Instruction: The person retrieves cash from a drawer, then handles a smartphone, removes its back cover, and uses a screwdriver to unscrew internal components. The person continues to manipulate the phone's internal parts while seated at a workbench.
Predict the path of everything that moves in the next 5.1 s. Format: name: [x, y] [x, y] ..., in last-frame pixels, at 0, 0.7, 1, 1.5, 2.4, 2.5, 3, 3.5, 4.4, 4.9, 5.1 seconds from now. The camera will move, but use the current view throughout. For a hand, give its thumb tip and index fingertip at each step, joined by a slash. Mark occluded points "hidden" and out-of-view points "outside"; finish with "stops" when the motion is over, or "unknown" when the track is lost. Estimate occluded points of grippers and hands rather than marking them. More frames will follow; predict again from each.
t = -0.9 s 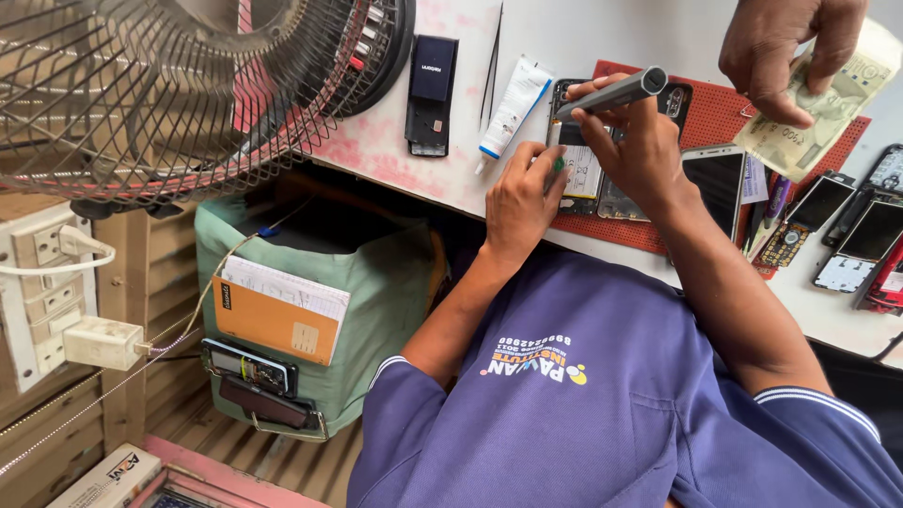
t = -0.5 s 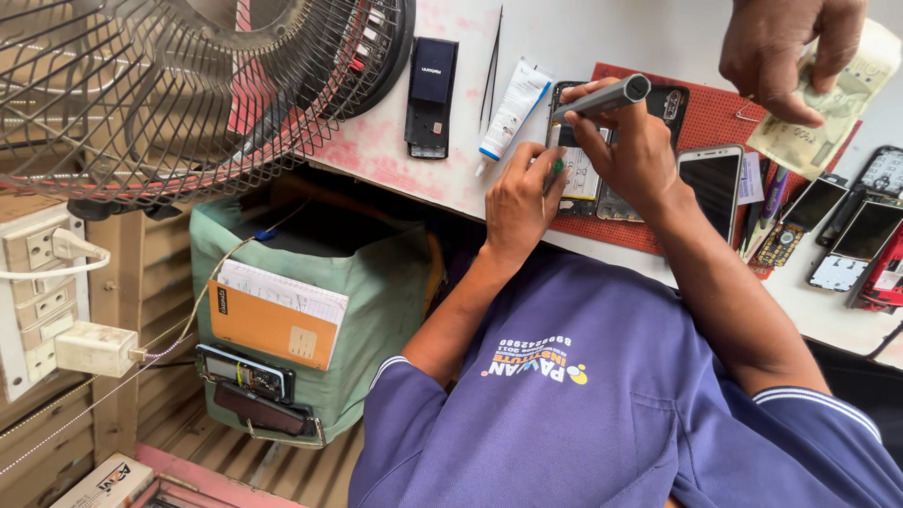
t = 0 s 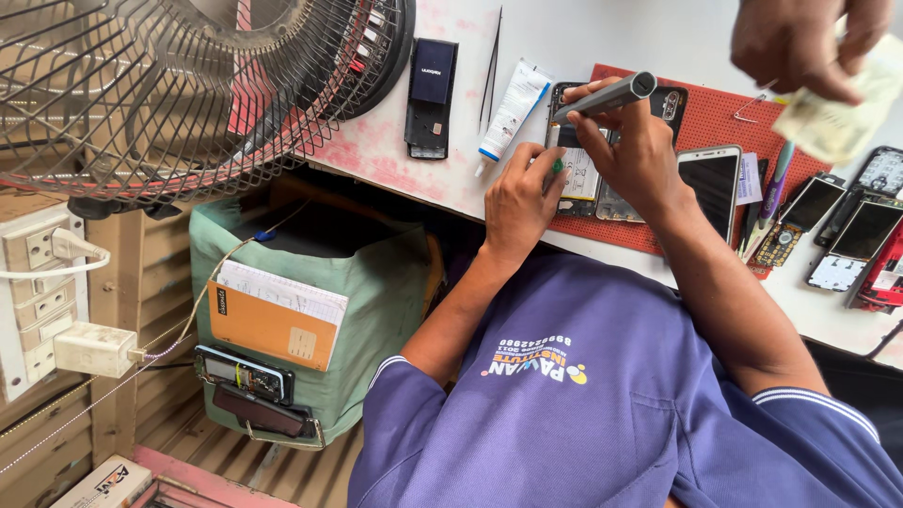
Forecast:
grey pen-shaped electric screwdriver: [604, 99] [583, 104] [572, 102] [569, 102] [574, 91] [576, 89] [691, 79] [899, 201] [831, 204] [845, 201] [841, 200]
left hand: [567, 173]/[560, 150] [543, 155]/[539, 140] [536, 131]/[529, 119] [520, 125]/[513, 119] [528, 112]/[522, 104] [530, 112]/[524, 106] [533, 112]/[525, 114] [576, 149]/[577, 139] [578, 118]/[572, 113] [582, 116]/[567, 108] [588, 146]/[575, 123]
right hand: [572, 118]/[596, 88] [551, 132]/[557, 97] [536, 129]/[545, 91] [524, 126]/[539, 94] [528, 113]/[540, 83] [528, 114]/[542, 81] [590, 98]/[617, 75] [766, 188]/[806, 181] [720, 202]/[756, 197] [732, 202]/[768, 197] [729, 202]/[765, 196]

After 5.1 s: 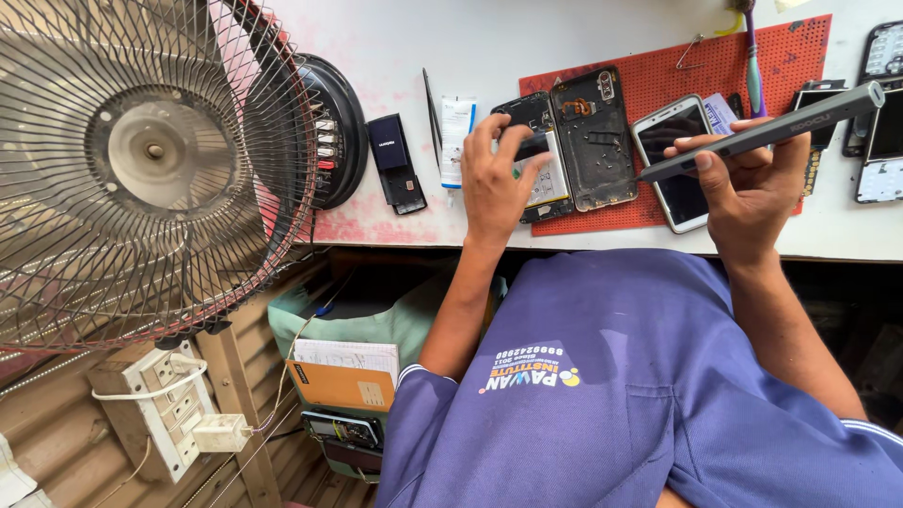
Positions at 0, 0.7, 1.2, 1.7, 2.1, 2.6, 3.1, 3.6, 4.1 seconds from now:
grey pen-shaped electric screwdriver: [759, 134] [773, 131] [699, 98] [667, 147] stops
left hand: [544, 151]/[523, 136] [564, 133]/[559, 135] [511, 110]/[508, 104] [514, 119]/[515, 113] [473, 139]/[477, 123] [529, 140]/[522, 123] [529, 135]/[524, 126] [528, 125]/[517, 122] [519, 115]/[509, 116]
right hand: [702, 153]/[740, 133] [709, 153]/[743, 132] [666, 134]/[691, 100] outside outside outside/[871, 19] outside/[853, 40] [882, 36]/[820, 40] outside

